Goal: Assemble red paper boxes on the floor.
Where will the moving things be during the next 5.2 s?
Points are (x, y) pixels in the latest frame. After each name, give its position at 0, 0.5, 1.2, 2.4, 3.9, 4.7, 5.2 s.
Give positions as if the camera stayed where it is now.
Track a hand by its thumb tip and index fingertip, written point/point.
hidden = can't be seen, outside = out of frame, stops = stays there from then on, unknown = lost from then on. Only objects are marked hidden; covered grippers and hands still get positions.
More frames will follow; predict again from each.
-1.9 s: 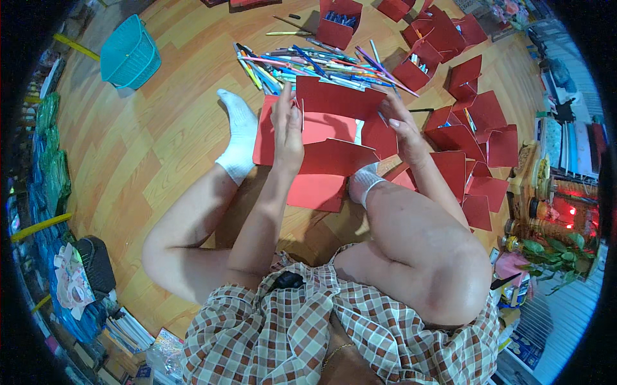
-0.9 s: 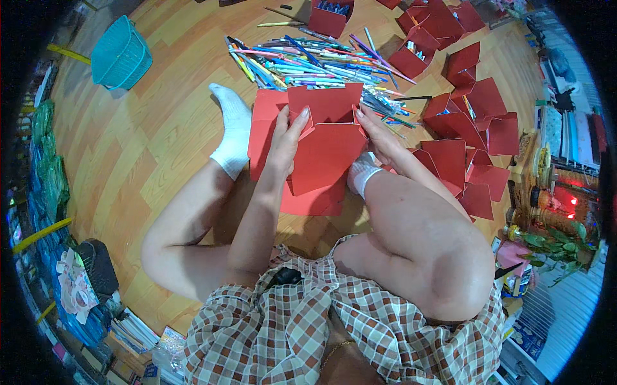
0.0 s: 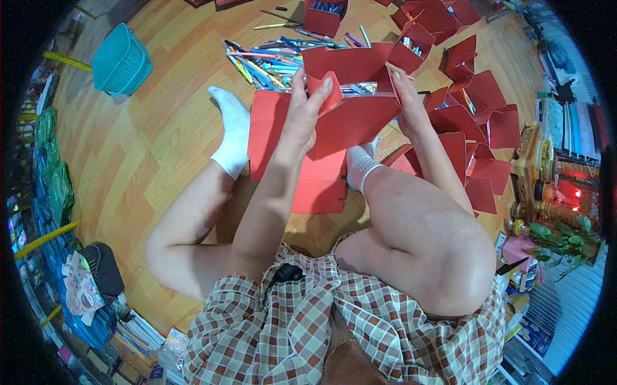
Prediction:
red paper box: (349, 98) (350, 102) (345, 108) (346, 102) (344, 102) (352, 122) (368, 117)
left hand: (330, 78)/(313, 65) (331, 89)/(317, 77) (333, 108)/(314, 87) (316, 100)/(323, 83) (310, 74)/(314, 77) (342, 109)/(305, 76) (366, 131)/(318, 67)
right hand: (395, 71)/(384, 62) (391, 76)/(379, 71) (382, 103)/(376, 77) (421, 79)/(393, 62) (369, 104)/(363, 86) (377, 131)/(378, 101) (403, 87)/(387, 66)

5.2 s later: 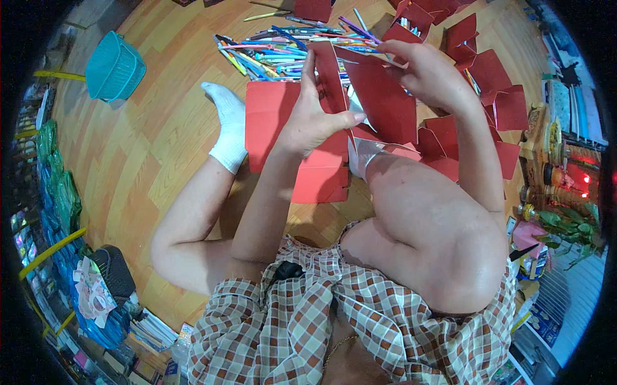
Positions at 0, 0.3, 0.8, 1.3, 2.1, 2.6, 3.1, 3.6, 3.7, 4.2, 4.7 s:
red paper box: (364, 101) (365, 96) (366, 102) (357, 110) (377, 94) (378, 99) (381, 99) (347, 74) (346, 71) (340, 72) (348, 77)
left hand: (362, 116)/(308, 52) (362, 113)/(306, 47) (340, 127)/(317, 57) (326, 97)/(328, 78) (322, 85)/(318, 47) (367, 82)/(316, 47) (376, 99)/(328, 59) (334, 60)/(311, 58) (335, 58)/(309, 60) (331, 61)/(311, 61) (344, 71)/(311, 68)
right hand: (400, 67)/(381, 46) (400, 69)/(380, 51) (418, 66)/(399, 50) (377, 73)/(374, 68) (400, 55)/(392, 43) (392, 62)/(387, 50) (404, 47)/(399, 43) (391, 87)/(392, 51) (380, 105)/(383, 64) (386, 113)/(382, 105) (372, 98)/(379, 60)

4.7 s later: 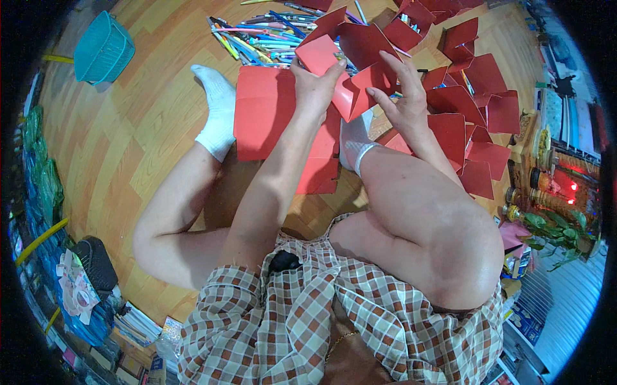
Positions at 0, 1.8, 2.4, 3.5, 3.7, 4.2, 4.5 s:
red paper box: (348, 67) (352, 90) (353, 92) (352, 99) (350, 98) (352, 97) (355, 93)
left hand: (344, 61)/(309, 55) (333, 80)/(343, 72) (342, 85)/(350, 73) (351, 90)/(308, 53) (349, 96)/(305, 76) (349, 96)/(309, 64) (354, 97)/(314, 62)
right hand: (372, 90)/(383, 53) (370, 105)/(378, 75) (361, 106)/(378, 68) (364, 112)/(371, 76) (363, 112)/(369, 76) (366, 109)/(369, 76) (368, 105)/(370, 71)

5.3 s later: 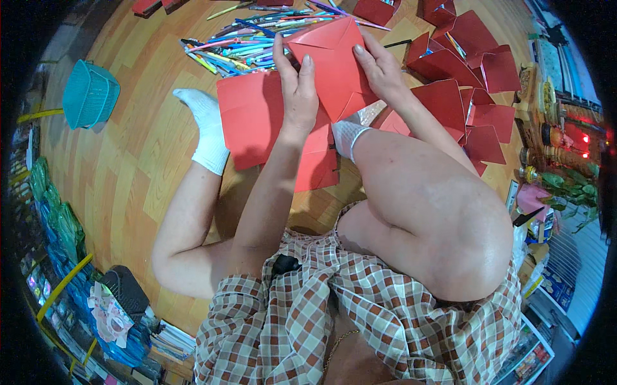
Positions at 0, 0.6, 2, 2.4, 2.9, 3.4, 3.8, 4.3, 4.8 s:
red paper box: (331, 67) (315, 70) (350, 74) (559, 137) hidden hidden hidden hidden hidden
red paper box: (272, 117) (272, 117) (272, 117) (272, 117) (272, 117) (275, 122) (275, 124) (270, 130) (289, 79)
left hand: (311, 59)/(280, 38) (295, 57)/(271, 46) (360, 143)/(356, 126) (237, 86)/(227, 68) (233, 123)/(209, 111) (262, 123)/(255, 106) (274, 134)/(263, 114) (250, 126)/(244, 117) (211, 85)/(205, 78)
right hand: (351, 49)/(351, 27) (333, 64)/(345, 33) (386, 50)/(375, 55) (562, 157)/(552, 156) (342, 72)/(333, 79) (529, 91)/(541, 98) (442, 14)/(451, 1) outside (259, 6)/(266, 7)

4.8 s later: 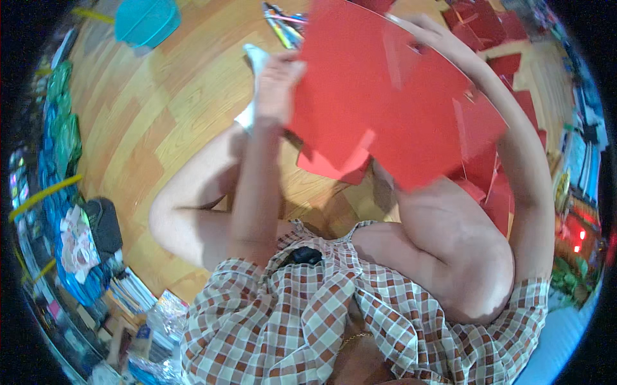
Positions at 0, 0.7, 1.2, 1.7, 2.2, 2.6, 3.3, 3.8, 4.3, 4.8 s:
red paper box: (386, 96) (397, 136) (398, 131) (391, 128) (389, 113) (393, 108) (407, 92) (408, 116) (399, 124) (381, 114)
left hand: (301, 63)/(297, 53) (392, 89)/(396, 92) (351, 56)/(358, 68) (347, 56)/(348, 73) (426, 113)/(393, 44) (404, 108)/(377, 41) (356, 95)/(372, 51) (366, 115)/(386, 87) (363, 106)/(380, 87) (362, 81)/(367, 69)
right hand: (390, 21)/(386, 22) (433, 41)/(415, 66) (427, 60)/(416, 72) (428, 92)/(404, 78) (415, 92)/(409, 67) (411, 99)/(407, 72) (463, 87)/(455, 61) (467, 115)/(461, 85) (442, 140)/(448, 97) (471, 87)/(456, 64)

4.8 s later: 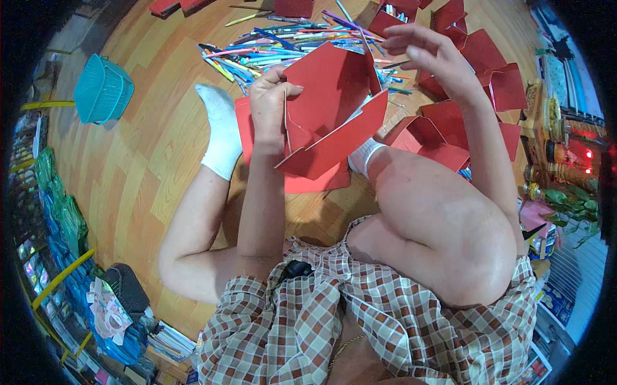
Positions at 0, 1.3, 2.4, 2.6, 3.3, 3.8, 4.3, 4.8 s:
red paper box: (333, 111) (350, 84) (355, 91) (350, 91) (346, 93) (337, 98) (333, 98) (339, 90)
left hand: (298, 87)/(298, 74) (308, 74)/(306, 45) (326, 82)/(303, 84) (319, 78)/(301, 68) (336, 86)/(300, 70) (327, 86)/(297, 79) (322, 90)/(299, 81) (319, 86)/(293, 73)
right hand: (403, 49)/(385, 31) (369, 50)/(364, 51) (376, 70)/(370, 71) (377, 73)/(370, 65) (375, 82)/(368, 68) (365, 91)/(361, 72) (396, 122)/(367, 70) (366, 116)/(371, 77)

